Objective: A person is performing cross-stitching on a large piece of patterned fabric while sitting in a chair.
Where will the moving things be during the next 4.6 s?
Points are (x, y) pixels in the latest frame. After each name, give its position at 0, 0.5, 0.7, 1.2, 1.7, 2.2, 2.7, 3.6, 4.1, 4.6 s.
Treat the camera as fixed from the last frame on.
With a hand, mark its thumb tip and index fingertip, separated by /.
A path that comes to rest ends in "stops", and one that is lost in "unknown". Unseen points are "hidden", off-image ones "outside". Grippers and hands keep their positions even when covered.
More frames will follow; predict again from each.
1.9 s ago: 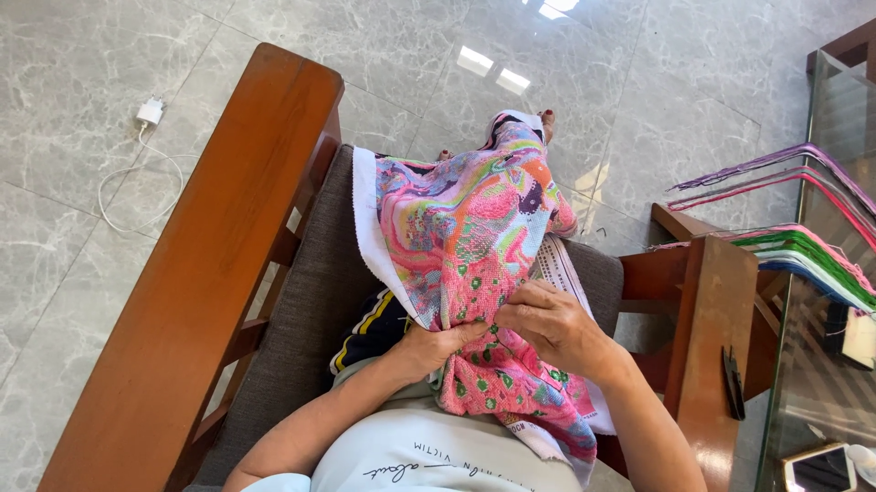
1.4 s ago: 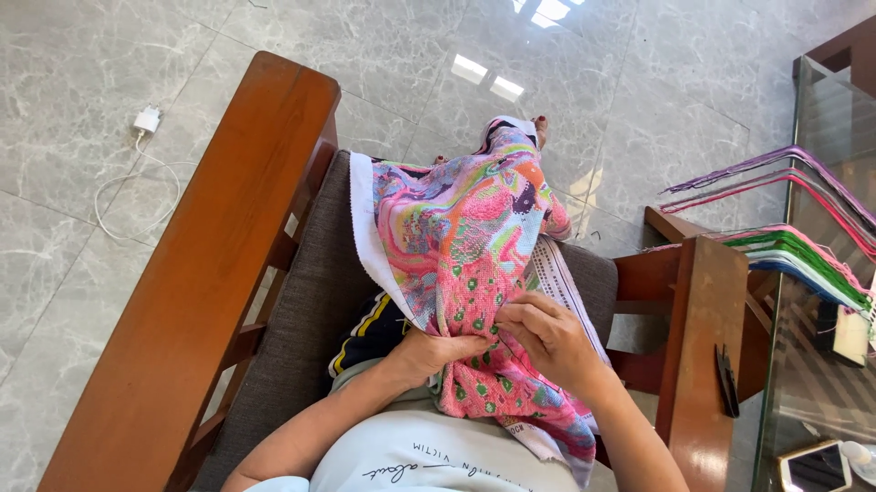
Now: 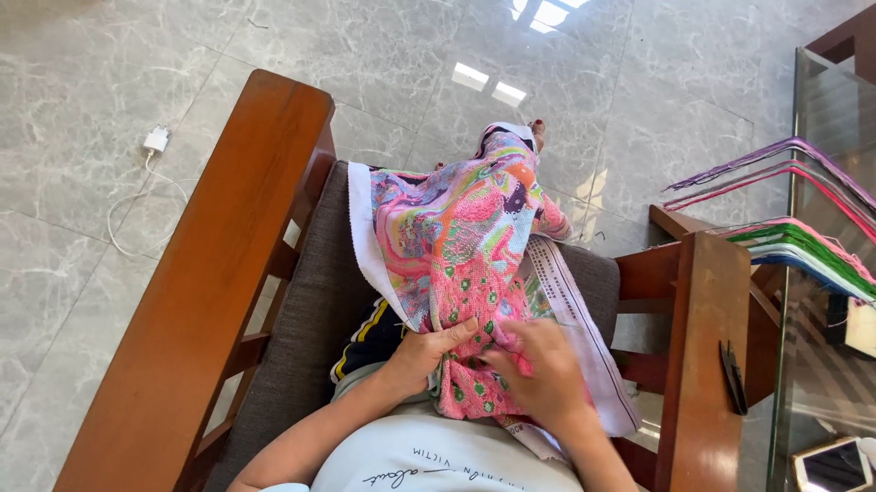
needle with green thread: (501, 329) (535, 321) (502, 342) (491, 322) (490, 324) (490, 324) (488, 325) (474, 337) hidden hidden
left hand: (474, 322)/(472, 296) (478, 338)/(480, 307) (478, 336)/(481, 311) (474, 330)/(478, 297) (476, 330)/(477, 301) (476, 331)/(479, 300) (476, 329)/(477, 295) (488, 346)/(482, 316) (483, 341)/(481, 310) (481, 332)/(482, 306)
right hand: (504, 354)/(518, 328) (545, 327)/(533, 325) (518, 352)/(505, 343) (508, 339)/(497, 324) (507, 340)/(493, 325) (509, 333)/(494, 323) (504, 332)/(492, 322) (491, 350)/(479, 345) unknown

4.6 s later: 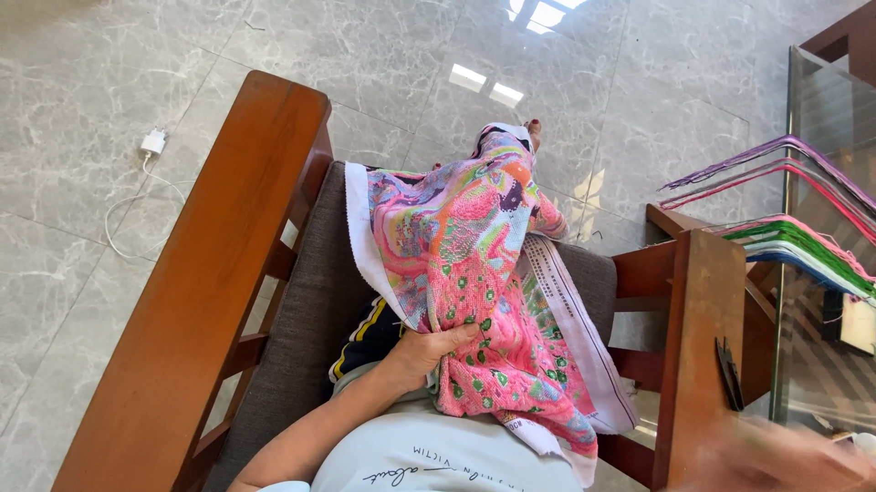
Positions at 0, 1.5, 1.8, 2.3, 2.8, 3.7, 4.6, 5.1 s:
needle with green thread: hidden (483, 319) (479, 319) (477, 318) (478, 319) (482, 323) (466, 350) (568, 408)
left hand: (479, 329)/(479, 303) (464, 334)/(464, 311) (470, 327)/(463, 297) (470, 325)/(468, 304) (472, 325)/(470, 301) (472, 323)/(472, 298) (480, 351)/(479, 321) (477, 346)/(474, 315)

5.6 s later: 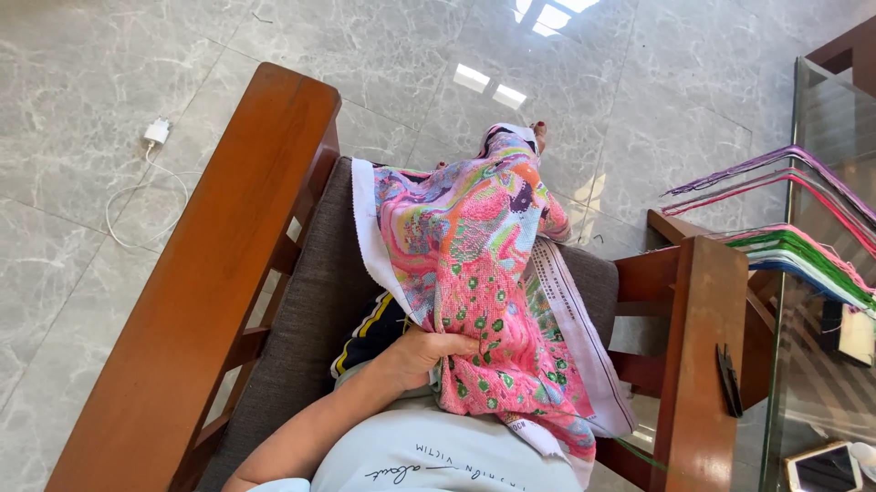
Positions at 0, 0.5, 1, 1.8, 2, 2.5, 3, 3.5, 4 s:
needle with green thread: (627, 446) (499, 331) (490, 329) stops
left hand: (480, 349)/(481, 315) (472, 331)/(475, 301) stops
right hand: (747, 476)/(741, 483) (510, 340)/(504, 330) (505, 342)/(496, 328) stops

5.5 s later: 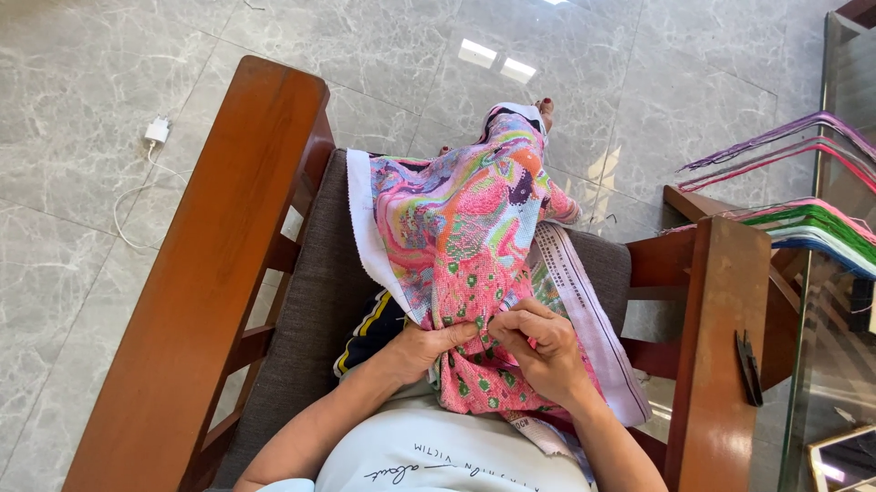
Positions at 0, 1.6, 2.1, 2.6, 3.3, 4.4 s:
needle with green thread: (489, 327) (469, 338) (673, 311) (606, 319) (492, 331) (488, 325)
left hand: (476, 328)/(479, 294) (484, 340)/(474, 310) (470, 321)/(473, 293) (480, 322)/(480, 295) (472, 326)/(472, 294) (479, 324)/(478, 287)
right hand: (497, 328)/(492, 333) (485, 340)/(472, 333) (869, 349)/(861, 334) unknown

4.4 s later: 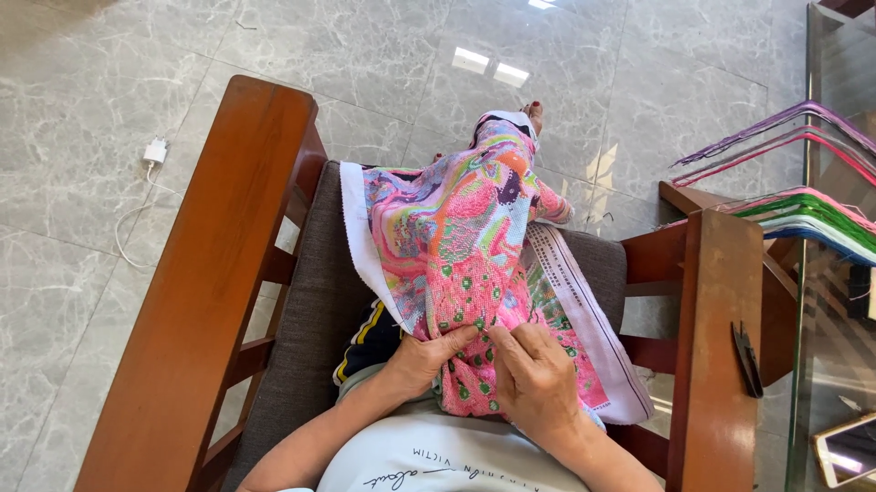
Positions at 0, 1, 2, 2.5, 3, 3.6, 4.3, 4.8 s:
colorful patterned cross-stitch fabric: (471, 272) (486, 269) (490, 267) (488, 267) (475, 272) stops
needle with green thread: (485, 328) (515, 327) (515, 322) (509, 330) (500, 332) (478, 330) (502, 327) (520, 326)
left hand: (476, 328)/(473, 291) (507, 332)/(511, 310) (507, 320)/(513, 320) (506, 324)/(505, 320) (494, 331)/(500, 308) (485, 345)/(484, 321) (483, 356)/(480, 319) (478, 332)/(481, 303)
right hand: (504, 339)/(492, 332) (529, 337)/(518, 331) (523, 337)/(519, 326) (518, 339)/(515, 340) (506, 341)/(507, 323) (486, 325)/(484, 323) unknown

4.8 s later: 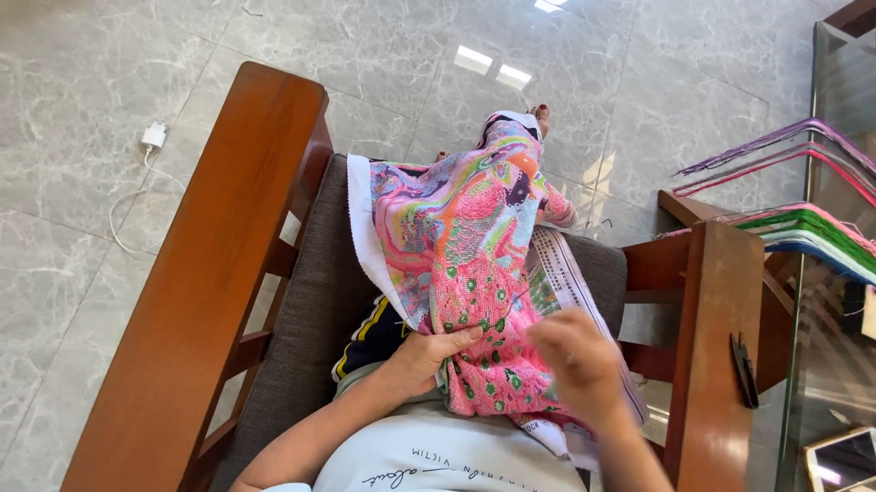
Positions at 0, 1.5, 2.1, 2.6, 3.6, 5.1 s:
needle with green thread: (524, 328) (495, 327) (498, 326) (497, 328) (494, 336) hidden
left hand: (480, 332)/(484, 304) (488, 334)/(484, 304) (487, 330)/(483, 306) (485, 331)/(486, 302) (488, 332)/(489, 303) (496, 347)/(497, 317)
right hand: (553, 332)/(540, 332) (513, 337)/(501, 329) (510, 330)/(503, 327) (508, 327)/(499, 327) (507, 330)/(505, 333) unknown

